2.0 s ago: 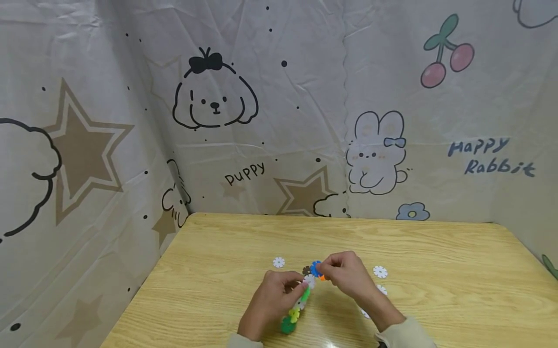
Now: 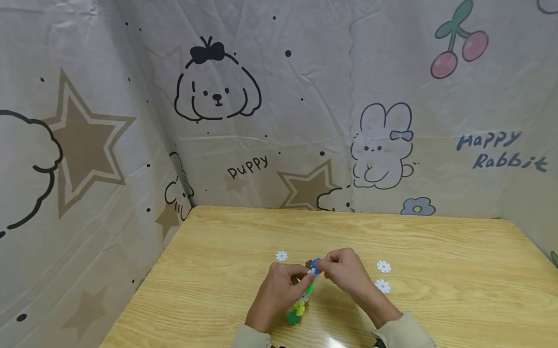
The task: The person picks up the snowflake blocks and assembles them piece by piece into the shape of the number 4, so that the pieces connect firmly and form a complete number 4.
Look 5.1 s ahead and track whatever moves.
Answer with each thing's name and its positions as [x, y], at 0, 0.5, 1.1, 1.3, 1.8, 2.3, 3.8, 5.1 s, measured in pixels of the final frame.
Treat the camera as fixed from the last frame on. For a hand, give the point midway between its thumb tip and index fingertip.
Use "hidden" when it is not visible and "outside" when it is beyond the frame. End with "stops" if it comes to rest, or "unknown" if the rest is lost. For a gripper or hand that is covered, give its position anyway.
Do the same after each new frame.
green, yellow and white snowflake block assembly: [303, 298] [295, 298] [284, 298] [282, 297] [281, 295] [281, 295] [297, 303] [302, 302]
blue snowflake block: [316, 266] [306, 264] [294, 264] [292, 264] [289, 262] [290, 263] [308, 269] [314, 270]
white snowflake block: hidden [305, 282] [305, 282] [305, 282] [303, 281] [305, 282] [320, 258] [316, 259]
left hand: [313, 275] [303, 272] [291, 271] [290, 271] [287, 270] [288, 270] [305, 280] [310, 279]
right hand: [319, 267] [313, 263] [306, 268] [304, 271] [307, 279] [305, 283] [319, 254] [316, 257]

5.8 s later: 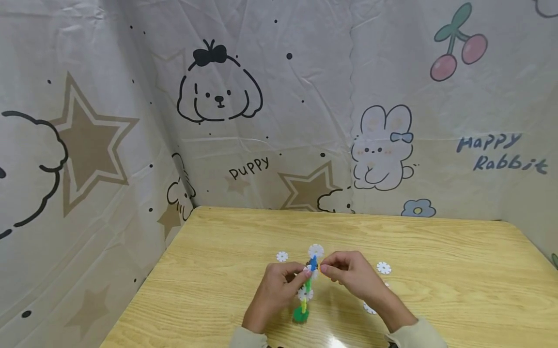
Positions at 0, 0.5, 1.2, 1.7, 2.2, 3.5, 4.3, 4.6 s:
green, yellow and white snowflake block assembly: [305, 293] [306, 284] [310, 278] [317, 274] [316, 274] [310, 272] stops
blue snowflake block: [313, 263] [310, 255] [312, 254] [317, 244] [310, 246] [299, 246] stops
white snowflake block: [316, 251] [311, 243] [312, 241] [316, 233] [308, 234] [295, 235] stops
left hand: [311, 270] [309, 263] [310, 261] [310, 274] [318, 288] stops
right hand: [319, 265] [314, 277] [313, 278] [319, 270] [318, 271] [353, 282] [366, 299] [366, 302]

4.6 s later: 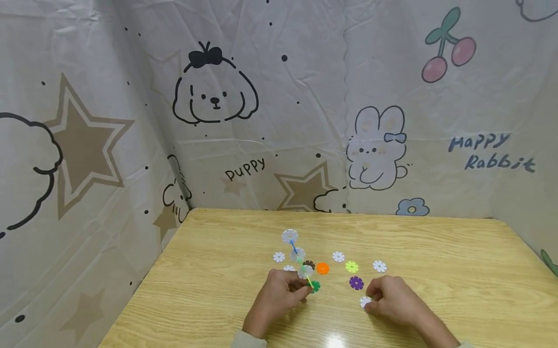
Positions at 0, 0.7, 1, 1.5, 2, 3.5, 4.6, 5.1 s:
blue snowflake block: [294, 247] [296, 247] [299, 248] [303, 249] [305, 248] [307, 253] [299, 248] [297, 248]
white snowflake block: [289, 237] [293, 237] [295, 237] [299, 238] [300, 238] [304, 242] [294, 237] [292, 237]
white snowflake block: [366, 303] [366, 302] [363, 298] [352, 283] [342, 275] [321, 277] [319, 277] [317, 277]
right hand: [362, 300] [362, 299] [360, 295] [350, 282] [340, 274] [323, 276] [335, 271] [346, 271]

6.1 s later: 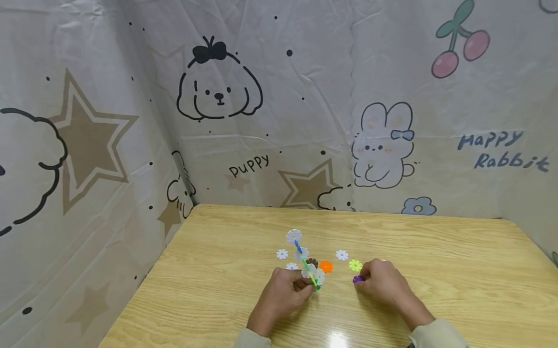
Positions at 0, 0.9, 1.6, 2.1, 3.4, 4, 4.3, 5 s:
blue snowflake block: [298, 246] [300, 247] [304, 248] [305, 249] [309, 252] [310, 245] [306, 243] [298, 250]
white snowflake block: [294, 236] [296, 236] [299, 237] [302, 239] [306, 239] [306, 233] [303, 231] [294, 238]
white snowflake block: [319, 276] [321, 278] [324, 281] [326, 282] [325, 285] [330, 281] [327, 278] [323, 283]
purple snowflake block: [358, 280] [356, 278] [342, 270] [333, 269] [330, 276] [333, 269] [330, 267] [326, 273]
left hand: [313, 283] [315, 284] [317, 288] [321, 288] [317, 290] [321, 285] [321, 283] [318, 269]
right hand: [355, 281] [354, 278] [341, 269] [332, 267] [329, 272] [332, 266] [331, 264] [326, 268]

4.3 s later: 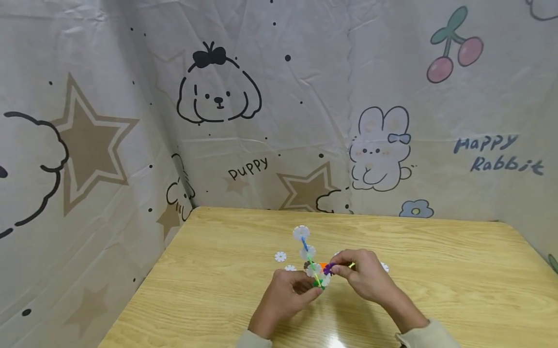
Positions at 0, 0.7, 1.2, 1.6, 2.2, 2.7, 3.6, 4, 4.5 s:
green, yellow and white snowflake block assembly: [314, 270] [309, 275] [306, 280] [302, 281] [293, 278] [291, 279] stops
blue snowflake block: [304, 245] [296, 252] [299, 261] [296, 264] [286, 261] stops
white snowflake block: [301, 233] [292, 240] [296, 249] [294, 253] [282, 252] stops
white snowflake block: [325, 279] [321, 285] [317, 288] [313, 288] [300, 286] [300, 287] [296, 288] stops
purple snowflake block: [328, 269] [324, 274] [321, 276] [315, 277] [307, 274] [305, 276] [300, 277] stops
left hand: [319, 284] [316, 271] [316, 276] [312, 276] [301, 274] [300, 277] [294, 277] stops
right hand: [329, 266] [324, 270] [320, 274] [315, 272] [323, 264] [323, 265] [320, 266] [321, 267] [326, 267]

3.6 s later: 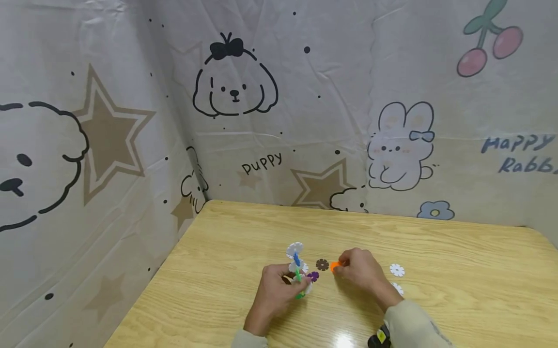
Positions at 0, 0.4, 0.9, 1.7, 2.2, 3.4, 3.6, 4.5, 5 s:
green, yellow and white snowflake block assembly: [299, 277] [300, 278] [300, 277] [307, 277] [311, 279] [313, 279] [313, 279] [314, 280] [311, 276]
blue snowflake block: [296, 259] [298, 260] [299, 257] [307, 258] [312, 258] [315, 261] [315, 261] [317, 262] [311, 256]
white snowflake block: [295, 248] [296, 249] [297, 247] [307, 247] [312, 248] [315, 249] [315, 249] [317, 251] [312, 245]
white snowflake block: [309, 287] [310, 288] [308, 287] [314, 287] [318, 288] stops
purple snowflake block: [313, 276] [314, 277] [312, 275] [319, 276] stops
left hand: [308, 276] [308, 275] [308, 274] [313, 277] [316, 280] [317, 281] [317, 281] [319, 278] [319, 275]

